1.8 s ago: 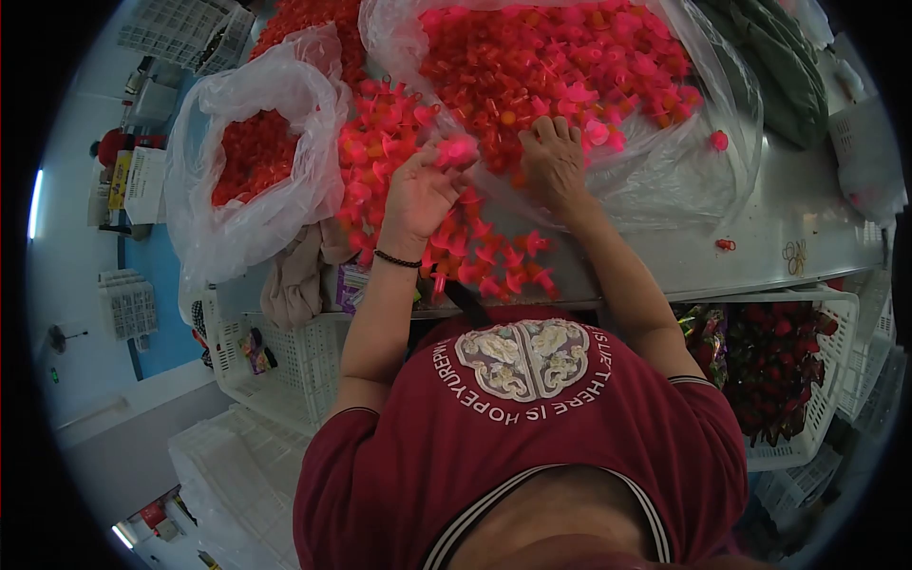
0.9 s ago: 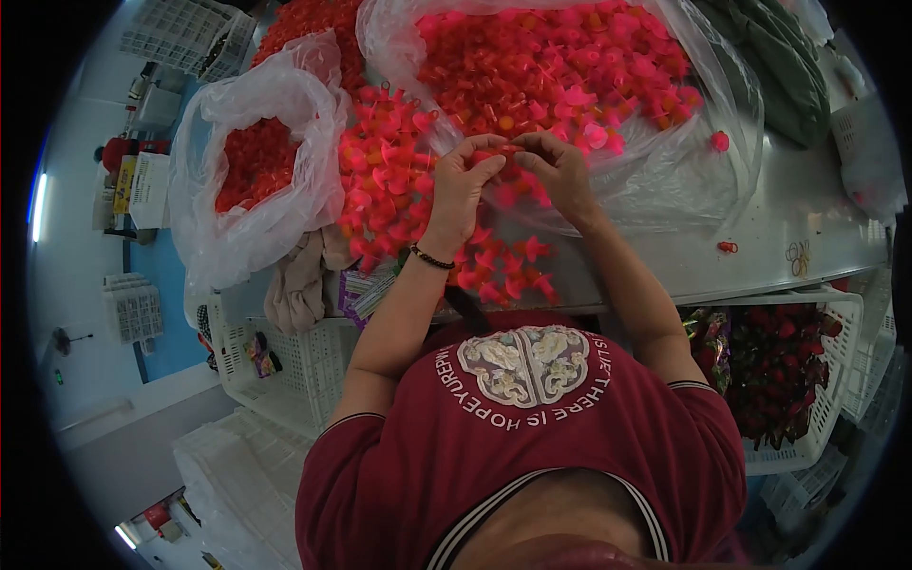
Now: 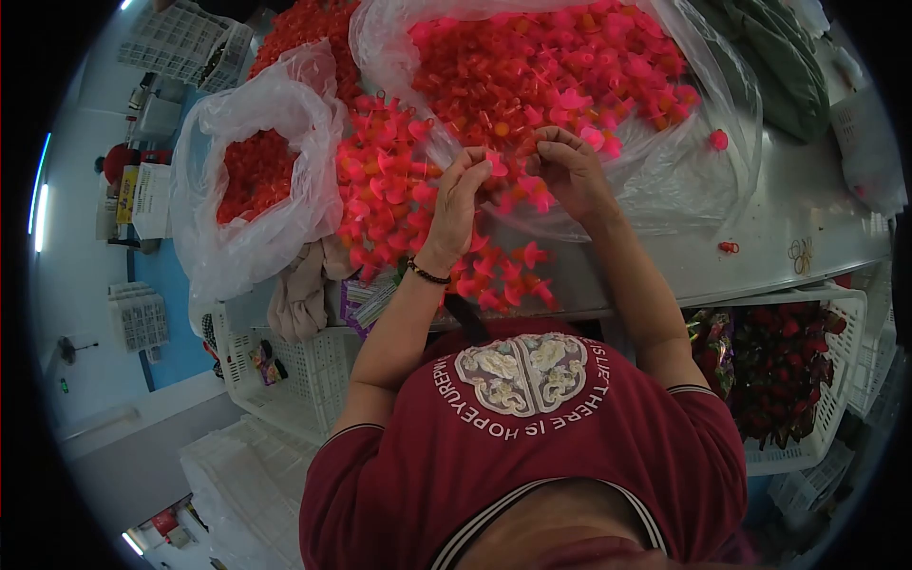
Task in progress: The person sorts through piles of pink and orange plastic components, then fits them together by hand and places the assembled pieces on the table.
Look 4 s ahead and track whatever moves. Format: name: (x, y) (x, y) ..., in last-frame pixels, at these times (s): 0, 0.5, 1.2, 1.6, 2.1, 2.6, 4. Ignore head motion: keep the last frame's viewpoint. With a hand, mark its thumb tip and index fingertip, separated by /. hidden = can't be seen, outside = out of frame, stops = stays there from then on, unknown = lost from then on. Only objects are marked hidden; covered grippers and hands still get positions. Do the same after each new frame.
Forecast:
pink and orange plastic top: (493, 164) (490, 180) (489, 189) (489, 184) (354, 165) hidden hidden
small red plastic ring: (530, 145) (519, 155) (502, 177) (498, 179) hidden hidden hidden
left hand: (485, 161)/(496, 152) (479, 156)/(496, 168) (486, 163)/(505, 192) (471, 160)/(486, 186) (367, 156)/(346, 144) (507, 211)/(503, 166) (515, 219)/(515, 177)
right hand: (543, 144)/(534, 134) (530, 153)/(526, 147) (517, 177)/(512, 167) (505, 180)/(508, 175) (554, 135)/(552, 127) unknown

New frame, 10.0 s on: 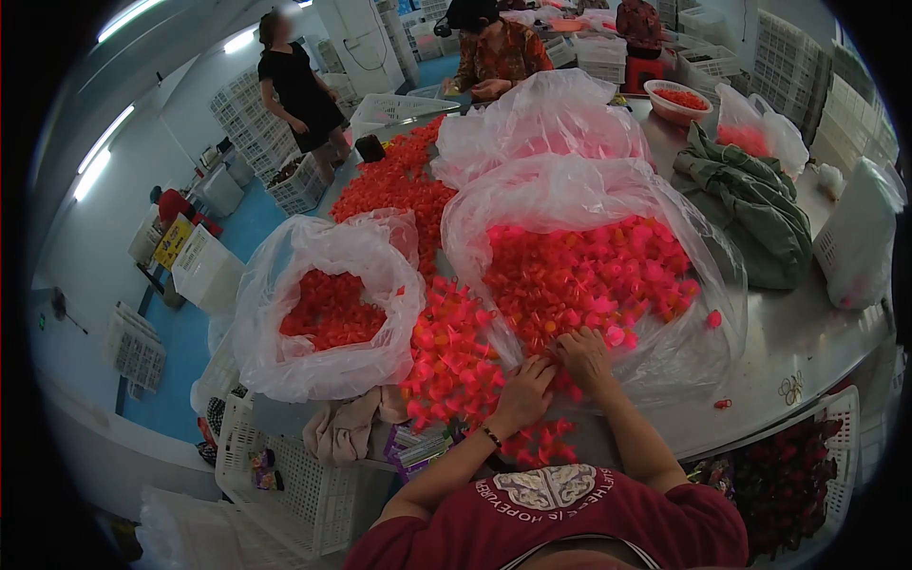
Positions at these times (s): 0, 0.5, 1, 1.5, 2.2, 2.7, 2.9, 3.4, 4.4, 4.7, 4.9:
right hand: (557, 347)/(563, 344) (557, 346)/(563, 344) (558, 348)/(563, 345) (561, 346)/(564, 346) (558, 345)/(563, 344) (576, 340)/(576, 336) (634, 311)/(635, 306) (603, 324)/(606, 321) (595, 328)/(594, 326) stops

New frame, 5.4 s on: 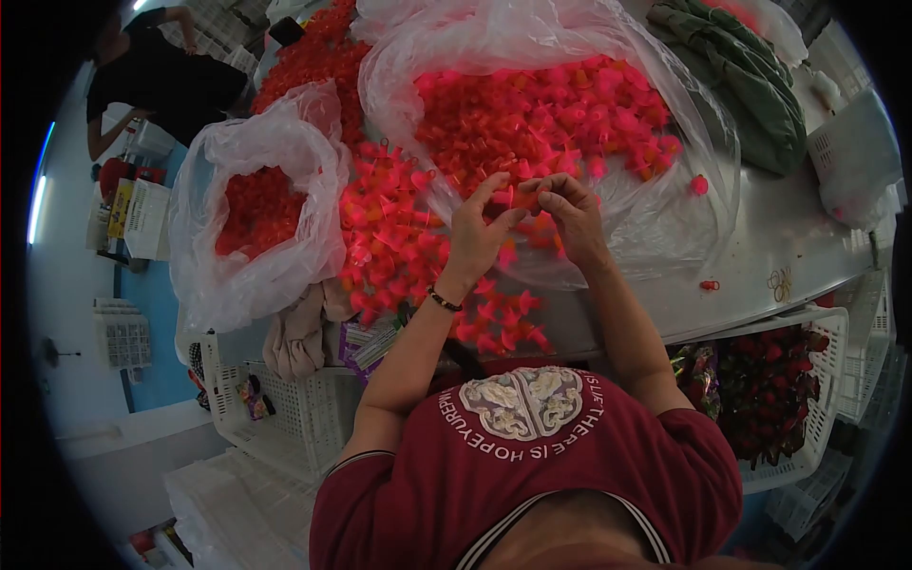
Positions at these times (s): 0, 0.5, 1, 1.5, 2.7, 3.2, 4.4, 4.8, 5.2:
pink and orange plastic top: (504, 197) (504, 201) (514, 217) (512, 221) (503, 230) (458, 218) hidden hidden hidden
small red plastic ring: (529, 198) (536, 193) (533, 199) (526, 206) (514, 222) (468, 218) hidden hidden hidden
pink and orange plastic top: (491, 237) (491, 246) (492, 255) (490, 258) (478, 260) hidden (474, 239) (484, 241) (484, 241)
left hand: (521, 207)/(512, 181) (498, 205)/(505, 193) (496, 206)/(516, 212) (493, 208)/(512, 224) (492, 213)/(500, 227) (456, 224)/(458, 219) (466, 215)/(490, 203) (476, 218)/(496, 205) (481, 217)/(496, 203)
right hand: (543, 192)/(539, 186) (546, 192)/(540, 190) (545, 190)/(540, 187) (536, 198)/(532, 198) (521, 215)/(524, 222) (502, 222)/(503, 218) (512, 223)/(498, 209) (509, 231)/(494, 222) (504, 230)/(493, 222)

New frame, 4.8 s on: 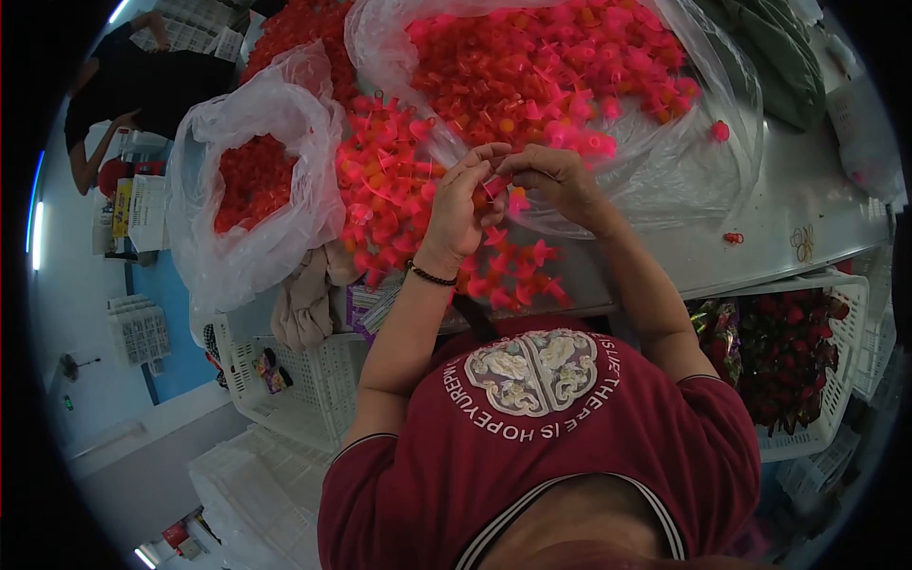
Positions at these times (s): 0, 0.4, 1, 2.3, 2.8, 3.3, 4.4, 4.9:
pink and orange plastic top: (492, 188) (492, 188) (371, 151) hidden hidden hidden hidden hidden
pink and orange plastic top: hidden hidden hidden (494, 178) (498, 170) (495, 174) (375, 163) hidden
left hand: (481, 163)/(503, 148) (486, 162)/(502, 147) (388, 135)/(386, 126) (504, 193)/(490, 170) (506, 177)/(505, 171) (497, 176)/(499, 174) (393, 162)/(377, 145) (371, 136)/(356, 127)
right hand: (518, 177)/(501, 167) (512, 175)/(501, 168) (541, 142)/(539, 140) (520, 167)/(509, 143) (521, 161)/(513, 139) (517, 170)/(506, 150) (528, 146)/(529, 132) (518, 155)/(521, 140)

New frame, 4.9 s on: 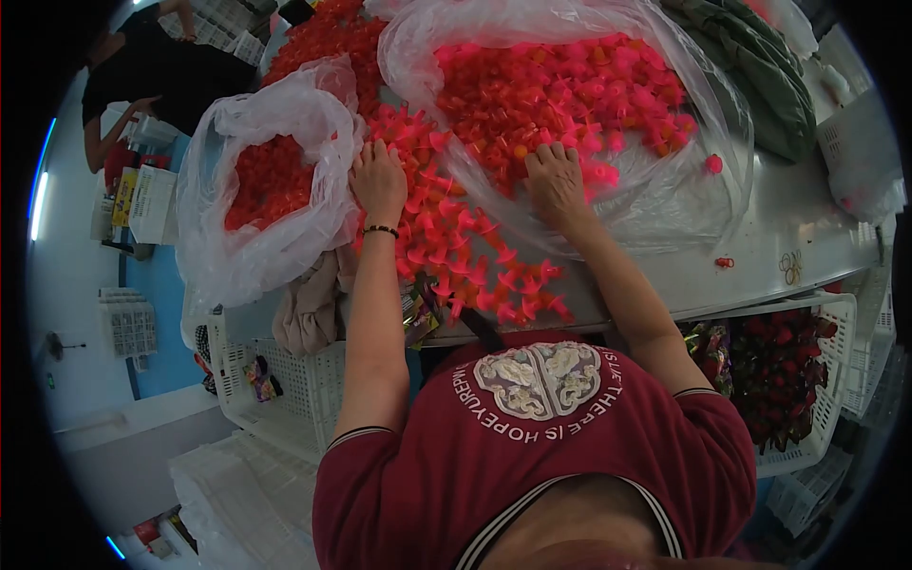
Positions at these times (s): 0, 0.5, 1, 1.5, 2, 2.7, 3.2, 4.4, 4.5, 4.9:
pink and orange plastic top: hidden hidden (523, 151) (530, 161) (535, 174) (521, 182) (510, 197) hidden hidden hidden
small red plastic ring: hidden hidden (567, 148) (549, 165) (546, 174) hidden hidden hidden hidden hidden
left hand: (393, 150)/(379, 141) (470, 148)/(455, 122) (524, 155)/(520, 146) (514, 158)/(524, 156) (526, 171)/(529, 172) (519, 172)/(517, 187) (505, 179)/(505, 193) (592, 194)/(596, 154) (600, 202)/(604, 166) (587, 204)/(590, 171)
right hand: (529, 180)/(533, 165) (548, 169)/(549, 158) (573, 155)/(567, 135) (559, 163)/(548, 150) (560, 174)/(551, 164) (529, 188)/(537, 199) (518, 200)/(519, 206) (618, 147)/(625, 129) (621, 147)/(628, 131) (606, 150)/(611, 136)

